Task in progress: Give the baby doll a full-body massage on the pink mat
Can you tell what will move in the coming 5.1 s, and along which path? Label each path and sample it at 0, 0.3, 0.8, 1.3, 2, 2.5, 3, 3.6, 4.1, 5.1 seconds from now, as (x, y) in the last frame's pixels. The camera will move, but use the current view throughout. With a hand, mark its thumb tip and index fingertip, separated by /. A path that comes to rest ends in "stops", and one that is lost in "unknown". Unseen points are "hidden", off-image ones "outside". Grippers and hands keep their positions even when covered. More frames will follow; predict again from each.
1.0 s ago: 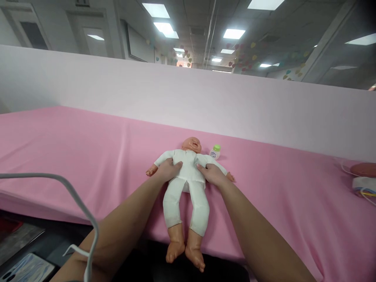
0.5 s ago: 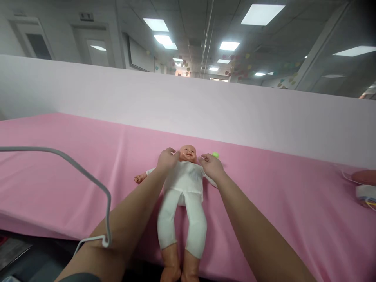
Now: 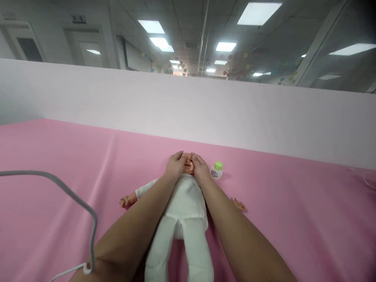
left hand: (185, 156)/(183, 153) (186, 159)/(183, 154) (181, 160)/(182, 154) (186, 161)/(183, 155) (183, 159)/(183, 155) (184, 159)/(184, 155) (182, 161)/(182, 156) (184, 159)/(183, 156) (180, 162)/(182, 156) (186, 160)/(183, 155)

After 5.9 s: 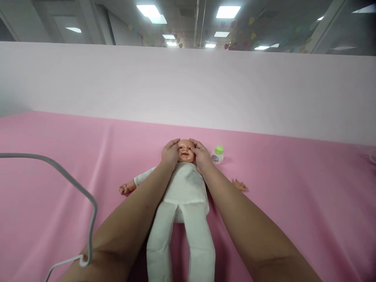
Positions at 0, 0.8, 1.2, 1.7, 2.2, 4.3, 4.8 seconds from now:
left hand: (180, 146)/(180, 141) (180, 146)/(182, 141) (181, 146)/(181, 140) (184, 145)/(182, 141) (185, 148)/(180, 138) (186, 154)/(181, 141) (183, 150)/(182, 141)
right hand: (190, 148)/(190, 140) (193, 145)/(191, 141) (191, 147)/(191, 140) (190, 143)/(190, 141) (187, 149)/(191, 138) (187, 155)/(193, 139) (194, 151)/(192, 141)

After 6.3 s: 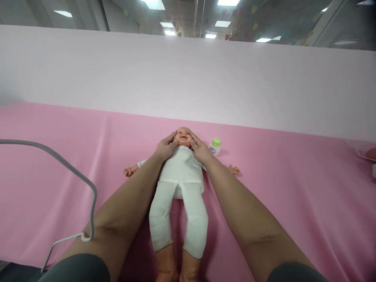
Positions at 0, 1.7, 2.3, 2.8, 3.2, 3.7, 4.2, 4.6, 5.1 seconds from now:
right hand: (189, 139)/(188, 131) (191, 139)/(191, 132) (185, 145)/(192, 133) (190, 139)/(190, 133) (185, 143)/(190, 132) (186, 142)/(191, 133) (190, 137)/(190, 133) (183, 145)/(190, 133) (189, 139)/(191, 132)

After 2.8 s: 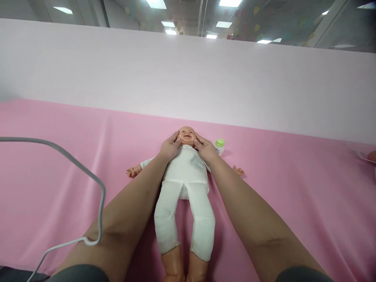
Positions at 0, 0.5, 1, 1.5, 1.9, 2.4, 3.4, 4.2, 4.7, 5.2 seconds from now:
left hand: (180, 138)/(178, 132) (185, 142)/(178, 131) (184, 142)/(178, 131) (178, 136)/(178, 131) (186, 145)/(177, 132) (182, 140)/(179, 132) (177, 136)/(177, 133) (158, 154)/(160, 151) (211, 140)/(211, 144) unknown
right hand: (193, 139)/(193, 132) (188, 143)/(192, 131) (188, 142)/(193, 132) (193, 137)/(193, 133) (186, 145)/(193, 132) (192, 138)/(193, 132) (193, 137)/(192, 133) (214, 162)/(213, 154) (220, 149)/(218, 139) (216, 150)/(213, 137)

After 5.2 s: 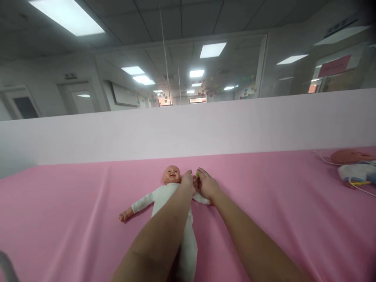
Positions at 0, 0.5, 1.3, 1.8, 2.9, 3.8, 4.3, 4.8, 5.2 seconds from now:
right hand: (200, 180)/(196, 169) (169, 207)/(160, 187) (143, 250)/(146, 209) (144, 241)/(148, 201) (140, 256)/(149, 207) (158, 222)/(162, 192) (175, 221)/(167, 216) (180, 197)/(178, 186) (181, 198)/(179, 186)

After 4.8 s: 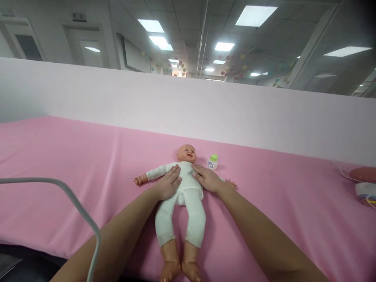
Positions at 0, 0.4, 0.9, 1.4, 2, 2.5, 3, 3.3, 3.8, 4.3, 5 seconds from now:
left hand: (182, 178)/(181, 169) (179, 204)/(187, 187) (182, 171)/(183, 165) (177, 169)/(179, 162) (177, 172)/(180, 165) (181, 191)/(192, 181) (185, 177)/(188, 171) (180, 168)/(181, 163) (180, 169)/(180, 163) (180, 170)/(181, 164) (182, 180)/(184, 174)
right hand: (192, 175)/(190, 165) (193, 177)/(191, 165) (193, 180)/(190, 166) (194, 198)/(184, 189) (187, 184)/(185, 167) (194, 179)/(192, 166) (193, 179)/(191, 166) (194, 180)/(191, 167) (184, 207)/(174, 191) (184, 180)/(184, 168) (195, 180)/(198, 170)

